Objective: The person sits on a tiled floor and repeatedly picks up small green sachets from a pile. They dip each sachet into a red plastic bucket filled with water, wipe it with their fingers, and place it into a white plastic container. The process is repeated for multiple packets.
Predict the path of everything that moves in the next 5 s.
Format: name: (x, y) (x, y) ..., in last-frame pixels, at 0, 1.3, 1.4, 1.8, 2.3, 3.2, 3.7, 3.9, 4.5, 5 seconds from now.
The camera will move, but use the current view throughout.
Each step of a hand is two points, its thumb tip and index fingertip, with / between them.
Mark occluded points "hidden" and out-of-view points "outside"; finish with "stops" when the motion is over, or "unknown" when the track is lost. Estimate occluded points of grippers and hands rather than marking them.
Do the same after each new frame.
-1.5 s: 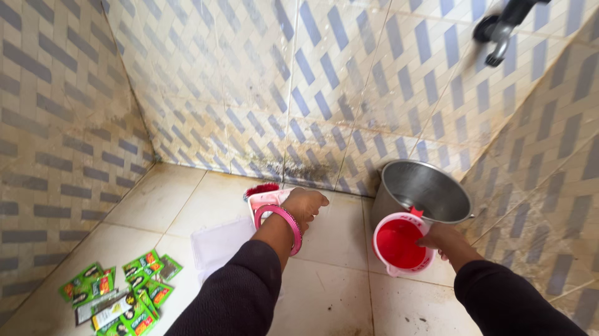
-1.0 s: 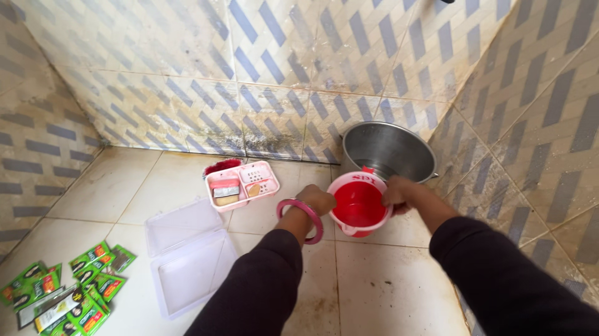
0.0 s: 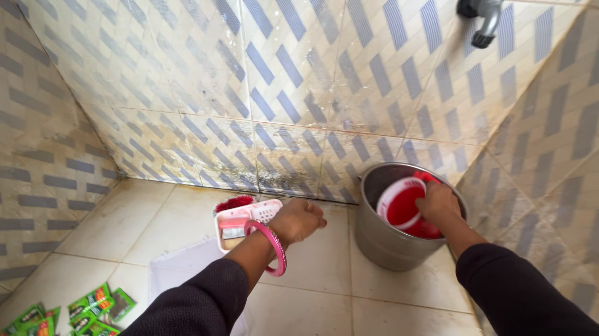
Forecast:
small red plastic bucket with pink rim: (410, 205) (404, 201) (404, 192) (390, 152) (315, 181) (301, 264) (305, 261) stops
left hand: (326, 222)/(323, 215) (305, 241)/(308, 228) (315, 229)/(313, 214) (306, 212)/(317, 198) (296, 181)/(294, 180) (288, 296)/(289, 289) (229, 306)/(232, 297) (180, 323)/(181, 314) outside/(113, 327) outside
right hand: (420, 202)/(429, 192) (417, 200)/(420, 200) (418, 189)/(421, 190) (411, 147)/(412, 146) (340, 176)/(336, 175) (324, 271)/(325, 253) (259, 259)/(253, 229) (190, 292)/(177, 268) outside/(134, 319) outside/(143, 317)

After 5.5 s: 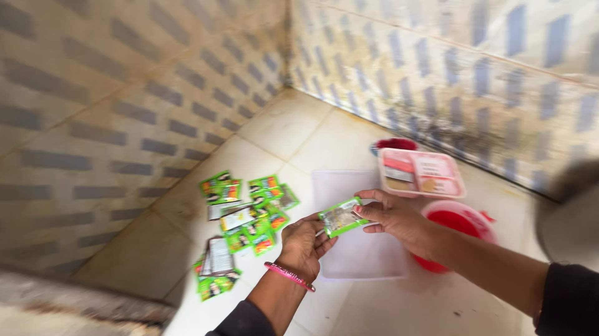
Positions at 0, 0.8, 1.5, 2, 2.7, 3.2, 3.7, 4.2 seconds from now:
green shampoo sachet: (343, 217) (461, 241) (447, 233) (476, 239) (497, 224) (525, 221) (538, 240) (515, 233)
left hand: (321, 225)/(321, 219) (457, 237)/(459, 238) (428, 228)/(427, 230) (457, 236)/(460, 228) (472, 227)/(483, 217) (498, 222)/(496, 221) (460, 260)/(466, 250) (447, 266)/(475, 246)
right hand: (358, 208)/(355, 202) (461, 234)/(456, 222) (451, 232)/(443, 231) (480, 244)/(472, 230) (501, 216)/(490, 214) (538, 213)/(521, 209) (545, 227)/(539, 218) (541, 240)/(528, 233)

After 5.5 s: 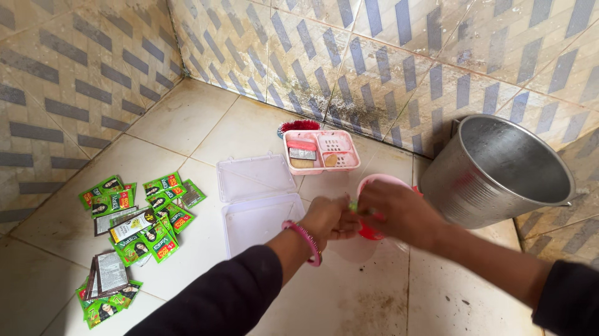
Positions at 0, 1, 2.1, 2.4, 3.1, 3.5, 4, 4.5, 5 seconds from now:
green shampoo sachet: (354, 206) (350, 224) (286, 224) (282, 217) (277, 210) (277, 210) (279, 210) (274, 212) (272, 218)
left hand: (347, 198)/(353, 211) (338, 265)/(328, 265) (280, 231)/(284, 230) (272, 230)/(271, 219) (271, 230)/(270, 211) (272, 236)/(274, 210) (273, 236)/(277, 211) (265, 229)/(271, 203) (173, 219)/(173, 199)
right hand: (361, 223)/(362, 214) (353, 211)/(356, 206) (302, 235)/(300, 223) (294, 224)/(293, 218) (297, 232)/(290, 216) (300, 231)/(286, 219) (302, 231)/(289, 221) (287, 223)/(276, 212) (234, 219)/(222, 207)

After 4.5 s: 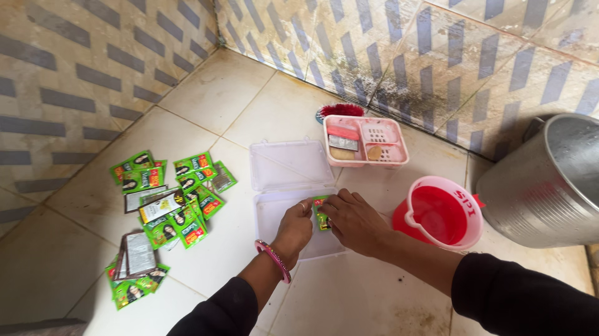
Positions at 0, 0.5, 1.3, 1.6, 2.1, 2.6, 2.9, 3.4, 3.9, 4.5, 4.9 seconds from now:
green shampoo sachet: (188, 226) (188, 226) (188, 226) (191, 237) (200, 235) (211, 229) (240, 221) (257, 221) (277, 216) (295, 222) (301, 221)
left hand: (306, 228)/(313, 199) (210, 208)/(210, 186) (185, 255)/(177, 239) (185, 255)/(182, 239) (191, 253)/(189, 242) (193, 242)/(191, 233) (223, 246)/(218, 236) (242, 243)/(237, 239) (247, 227)/(250, 216) (270, 235)/(268, 226) (272, 234)/(269, 225)
right hand: (333, 225)/(321, 211) (278, 217)/(265, 202) (209, 249)/(199, 228) (206, 249)/(200, 230) (209, 242)/(210, 222) (225, 222)/(223, 217) (256, 206)/(254, 202) (273, 214)/(269, 207) (312, 216)/(298, 213) (288, 228)/(286, 201) (306, 200)/(295, 203)

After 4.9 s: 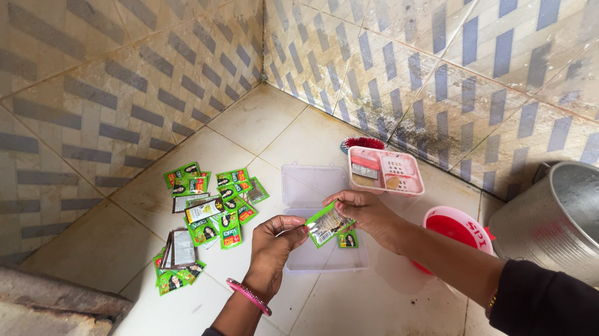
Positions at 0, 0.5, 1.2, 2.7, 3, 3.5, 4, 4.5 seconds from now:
green shampoo sachet: (329, 223) (380, 207) (455, 228) (450, 220) (446, 224) (441, 215) (441, 228) (435, 240)
left hand: (306, 231)/(304, 224) (355, 209)/(359, 206) (421, 241)/(418, 237) (440, 223)/(437, 222) (432, 212)/(432, 210) (425, 207)/(427, 207) (429, 221)/(435, 223) (424, 233)/(432, 233)
right hand: (336, 204)/(325, 208) (387, 188)/(378, 189) (466, 221)/(458, 211) (447, 207)/(441, 217) (453, 212)/(452, 218) (454, 231)/(447, 226) (456, 232)/(450, 228) (440, 244)/(434, 248)

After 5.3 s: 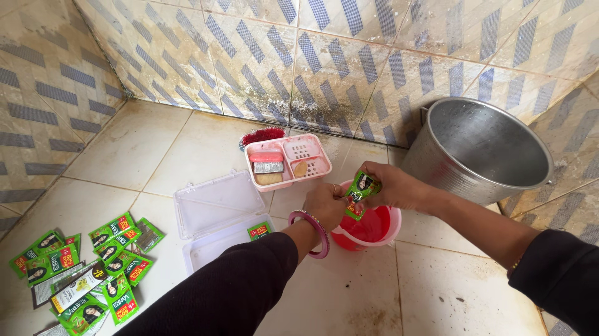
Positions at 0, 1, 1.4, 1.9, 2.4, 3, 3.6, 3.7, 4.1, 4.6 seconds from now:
green shampoo sachet: (360, 194) (351, 203) (343, 209) (362, 206) (360, 195) (372, 188) (383, 189) (385, 184) (389, 164) (378, 173)
left hand: (348, 200)/(347, 198) (344, 206)/(345, 206) (342, 220)/(340, 216) (360, 216)/(358, 211) (355, 207)/(356, 196) (363, 198)/(365, 191) (379, 199)/(372, 197) (376, 205)/(367, 200) (372, 204)/(365, 195) (371, 193)/(368, 196)
right hand: (361, 206)/(358, 188) (376, 199)/(369, 201) (362, 232)/(359, 234) (374, 175)/(365, 179) (380, 178)/(370, 183) (382, 176)/(380, 171) (398, 174)/(391, 172) (401, 170)/(395, 167) (407, 149)/(404, 146) (386, 187)/(385, 159)

